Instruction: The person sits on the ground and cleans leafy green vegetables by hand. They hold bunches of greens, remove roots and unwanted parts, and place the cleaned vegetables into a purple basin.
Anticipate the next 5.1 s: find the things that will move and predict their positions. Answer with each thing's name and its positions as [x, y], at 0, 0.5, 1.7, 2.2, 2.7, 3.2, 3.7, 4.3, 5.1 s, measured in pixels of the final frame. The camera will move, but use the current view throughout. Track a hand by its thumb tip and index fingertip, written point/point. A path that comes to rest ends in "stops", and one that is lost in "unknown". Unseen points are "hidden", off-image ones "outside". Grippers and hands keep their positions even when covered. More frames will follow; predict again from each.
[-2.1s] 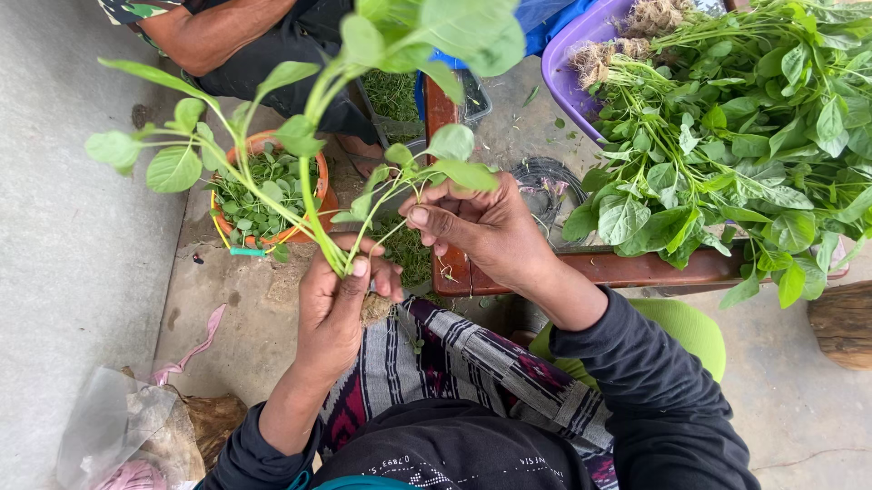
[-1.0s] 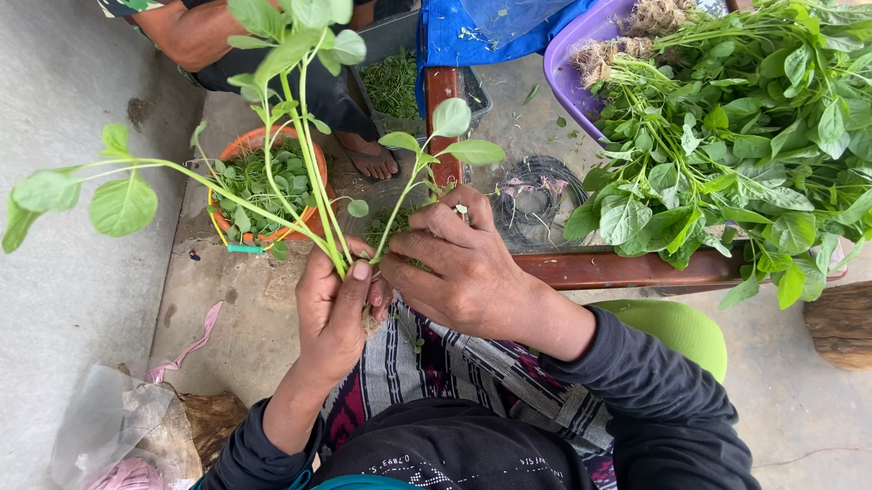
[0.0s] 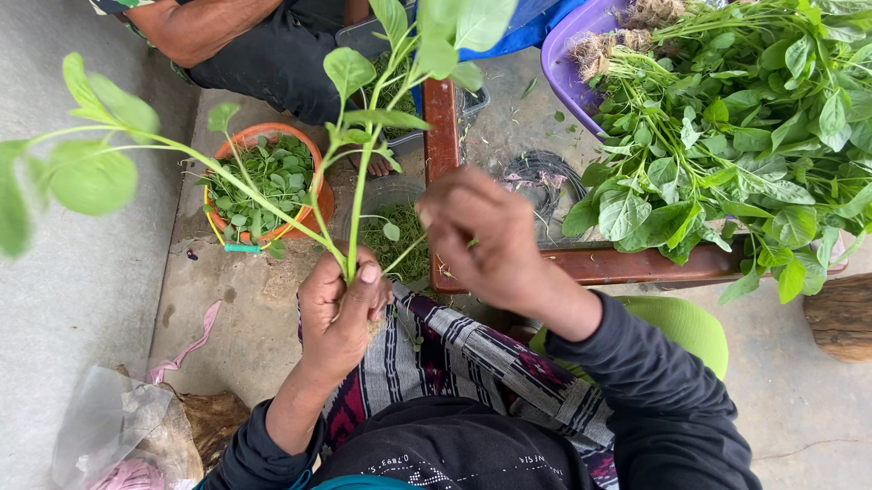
small leafy green plant with roots: [320, 184] [304, 173] [316, 182] [278, 198] [259, 209] [268, 227] [233, 247] [234, 229] [269, 236]
thin green sprig: [439, 188] [450, 205] [569, 128] [537, 137] stops
left hand: [371, 271]/[375, 275] [357, 262]/[366, 263] [344, 267]/[366, 250] [363, 250]/[364, 228] [362, 243]/[341, 220] [405, 271]/[336, 213] [394, 274]/[338, 221] [398, 271]/[351, 216] [385, 278]/[355, 202]
right hand: [441, 217]/[432, 222] [412, 266]/[391, 251] [499, 143]/[478, 121] [376, 267]/[367, 236] [393, 270]/[380, 240] [404, 244]/[411, 217] [399, 274]/[392, 225] [419, 214]/[439, 192] [393, 278]/[379, 262]

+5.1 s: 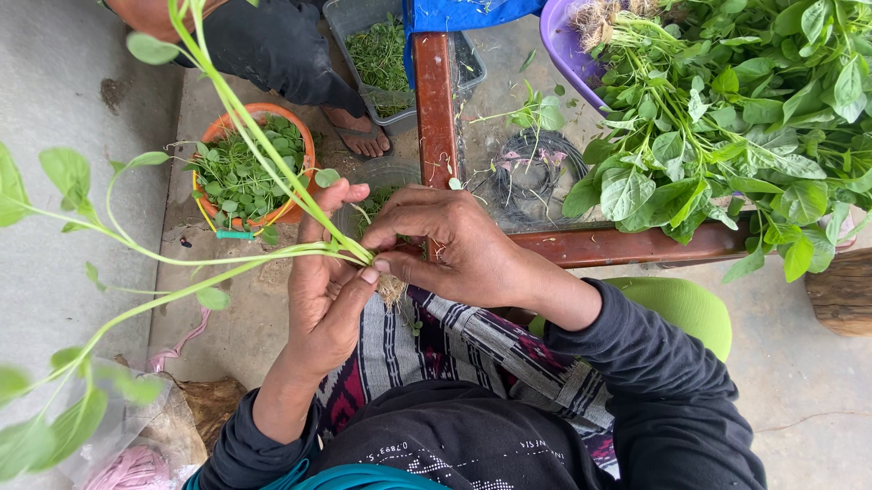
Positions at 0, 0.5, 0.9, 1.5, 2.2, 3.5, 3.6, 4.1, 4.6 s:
small leafy green plant with roots: [245, 225] [275, 223] [281, 216] [292, 214] [291, 215] [275, 215] [283, 208] [301, 206] [340, 177]
left hand: [374, 266]/[338, 185] [378, 260]/[349, 197] [393, 276]/[360, 193] [380, 278]/[370, 209] [391, 277]/[349, 193] [380, 258]/[355, 211] [377, 259]/[354, 213] [388, 272]/[371, 235] [391, 271]/[390, 227]
right hand: [382, 266]/[367, 250] [403, 215]/[398, 200] [389, 273]/[375, 253] [386, 260]/[376, 238] [388, 261]/[383, 248] [398, 235]/[397, 230] [404, 213]/[401, 209] [393, 277]/[381, 248] [401, 220]/[398, 209]

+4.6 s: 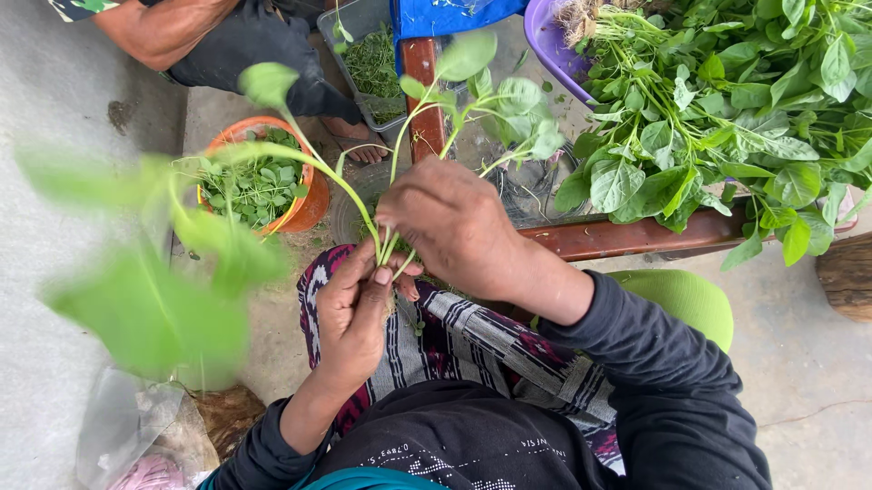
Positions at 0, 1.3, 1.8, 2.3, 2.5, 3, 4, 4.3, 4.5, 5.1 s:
small leafy green plant with roots: [334, 184] [332, 192] [334, 187] [388, 218] [396, 202] [372, 188] [359, 178] [389, 195] [361, 183] [314, 229]
left hand: [388, 274]/[385, 231] [384, 259]/[374, 223] [378, 262]/[378, 234] [388, 271]/[380, 242] [384, 262]/[387, 238] [392, 280]/[406, 287] [380, 272]/[382, 283] [389, 276]/[391, 284] [364, 266]/[387, 245] [364, 270]/[367, 229]
right hand: [393, 223]/[389, 212] [391, 235]/[372, 216] [382, 255]/[370, 238] [386, 254]/[370, 227] [390, 245]/[381, 226] [401, 242]/[367, 215] [382, 273]/[378, 255] [393, 256]/[392, 230] [429, 194]/[420, 175] [376, 267]/[378, 254]

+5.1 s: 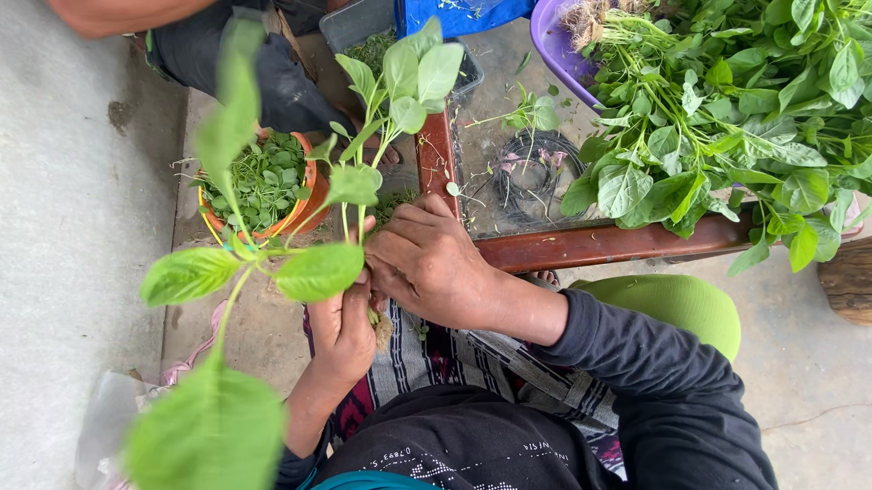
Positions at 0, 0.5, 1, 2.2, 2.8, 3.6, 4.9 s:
small leafy green plant with roots: [313, 231] [338, 221] [227, 237] [251, 246] [252, 234] [218, 240] [243, 153]
left hand: [364, 272]/[367, 231] [383, 277]/[390, 249] [262, 251]/[294, 258] [340, 259]/[327, 217] [354, 260]/[350, 237] [296, 231]/[308, 229] [288, 153]/[286, 150]
right hand: [376, 269]/[378, 257] [403, 236]/[365, 196] [380, 252]/[373, 244] [389, 258]/[369, 240] [390, 249]/[371, 237] [406, 217]/[385, 212] [355, 205]/[367, 199]

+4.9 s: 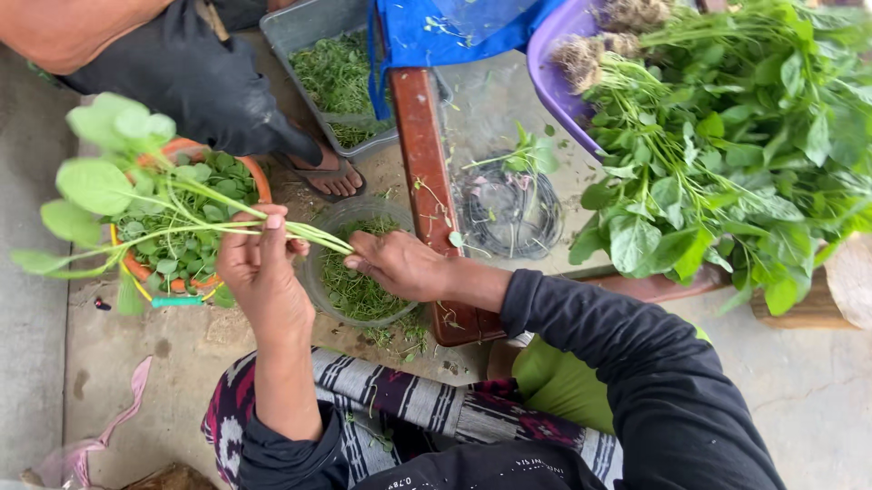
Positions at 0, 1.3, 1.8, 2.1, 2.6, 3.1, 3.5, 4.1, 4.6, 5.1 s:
small leafy green plant with roots: [211, 211] [263, 213] [386, 71] [415, 103] stops
thick bunch of leafy greens with roots: hidden hidden hidden hidden [764, 112] outside [278, 168] [217, 202] [209, 230] [183, 204]
left hand: [278, 217]/[275, 214] [321, 229]/[324, 220] [322, 225]/[323, 212] [330, 225]/[332, 213] [342, 227]/[345, 214] [359, 236]/[362, 220] [377, 264]/[377, 234] [369, 280]/[345, 240] [376, 272]/[361, 235] [370, 267]/[310, 214]
right hand: [348, 265]/[360, 256] [359, 241]/[342, 228] [480, 114]/[467, 92] [556, 61]/[559, 39] [658, 40]/[676, 26] outside [428, 235]/[415, 154] [402, 272]/[387, 239] [405, 266]/[394, 249] [416, 260]/[401, 243]

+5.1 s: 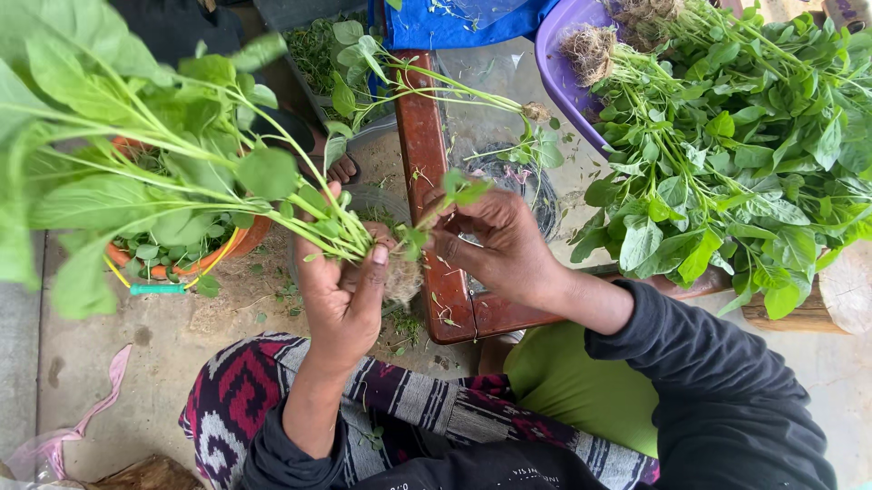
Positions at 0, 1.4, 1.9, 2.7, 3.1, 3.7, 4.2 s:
thick bunch of leafy greens with roots: [198, 170] [232, 185] [264, 187] [223, 158] [216, 152] [196, 166] [211, 182]
left hand: [384, 247]/[326, 190] [379, 250]/[338, 223] [389, 252]/[360, 228] [328, 245]/[318, 180] [393, 248]/[346, 193] [392, 252]/[356, 195] [379, 257]/[375, 218]
right hand: [431, 242]/[418, 223] [444, 251]/[427, 225] [428, 300]/[419, 276] [385, 278]/[384, 255] [402, 223]/[399, 215] [420, 194]/[422, 188] [389, 231]/[377, 195]

